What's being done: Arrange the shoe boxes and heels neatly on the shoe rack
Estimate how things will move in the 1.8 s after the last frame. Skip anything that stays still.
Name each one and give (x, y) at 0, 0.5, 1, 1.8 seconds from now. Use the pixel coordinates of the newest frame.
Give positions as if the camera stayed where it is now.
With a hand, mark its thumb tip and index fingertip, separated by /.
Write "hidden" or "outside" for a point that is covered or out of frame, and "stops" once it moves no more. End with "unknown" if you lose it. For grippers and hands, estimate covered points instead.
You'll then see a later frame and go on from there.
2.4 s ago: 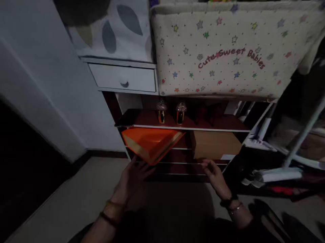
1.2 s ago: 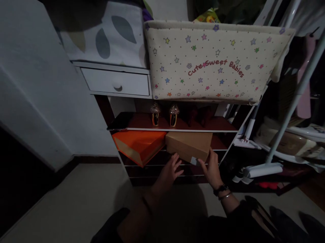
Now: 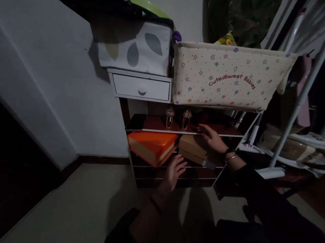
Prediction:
left hand: (176, 158)/(181, 155) (174, 157)/(179, 155) (172, 157)/(178, 155) (183, 166)/(190, 167)
right hand: (202, 135)/(199, 126) (191, 136)/(187, 126) (182, 134)/(176, 127) (187, 181)/(182, 185)

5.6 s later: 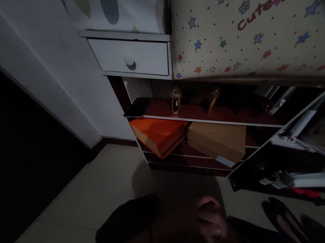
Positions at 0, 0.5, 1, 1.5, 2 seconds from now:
right hand: (201, 231)/(202, 229) (199, 230)/(195, 225) (194, 219)/(194, 218) (196, 178)/(206, 189) (264, 160)/(238, 187)

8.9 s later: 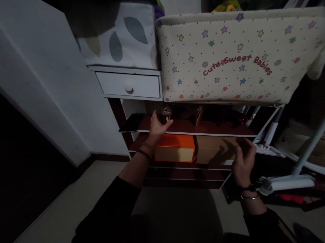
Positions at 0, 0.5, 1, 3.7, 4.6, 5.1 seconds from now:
gold glittery high heel: (199, 114) (197, 115) (187, 115) stops
dark red high heel: (239, 118) (239, 118) (239, 118) (232, 113) (219, 115) (218, 115)
right hand: (237, 146)/(242, 138) (191, 122)/(194, 117) (180, 120)/(186, 112) (223, 115)/(227, 109) (212, 118)/(217, 111) (212, 119)/(217, 112)

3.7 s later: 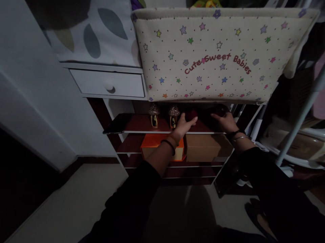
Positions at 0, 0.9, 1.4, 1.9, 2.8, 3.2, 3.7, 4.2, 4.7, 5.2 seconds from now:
dark red high heel: (219, 113) (208, 115) (207, 115) (204, 119) stops
left hand: (197, 117)/(191, 115) (199, 116)/(192, 112) (198, 116)/(191, 111) (197, 124)/(188, 115) (175, 197)/(162, 143) (171, 198)/(159, 146) (185, 193)/(179, 195) (187, 205)/(182, 215) (171, 182)/(168, 193) (137, 166)/(139, 174)
right hand: (210, 115)/(215, 108) (200, 118)/(205, 110) (200, 118)/(205, 111) (203, 125)/(211, 115) (213, 190)/(221, 145) (220, 195)/(229, 151) (190, 186)/(196, 202) (181, 194)/(183, 215) (201, 160)/(199, 154) (212, 131)/(209, 123)

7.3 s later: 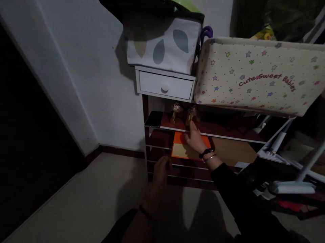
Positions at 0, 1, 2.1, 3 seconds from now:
orange shoe box: (187, 146) (187, 146) (181, 145) (179, 147)
brown cardboard shoe box: (234, 153) (234, 153) (232, 153) (253, 188)
gold glittery high heel: (192, 115) (185, 113) stops
left hand: (168, 156)/(169, 164) (171, 156)/(172, 163) (174, 151)/(177, 152) (166, 160)/(166, 161)
right hand: (185, 135)/(188, 120) (205, 150)/(205, 137) (223, 162)/(217, 154) (285, 225)/(274, 210)

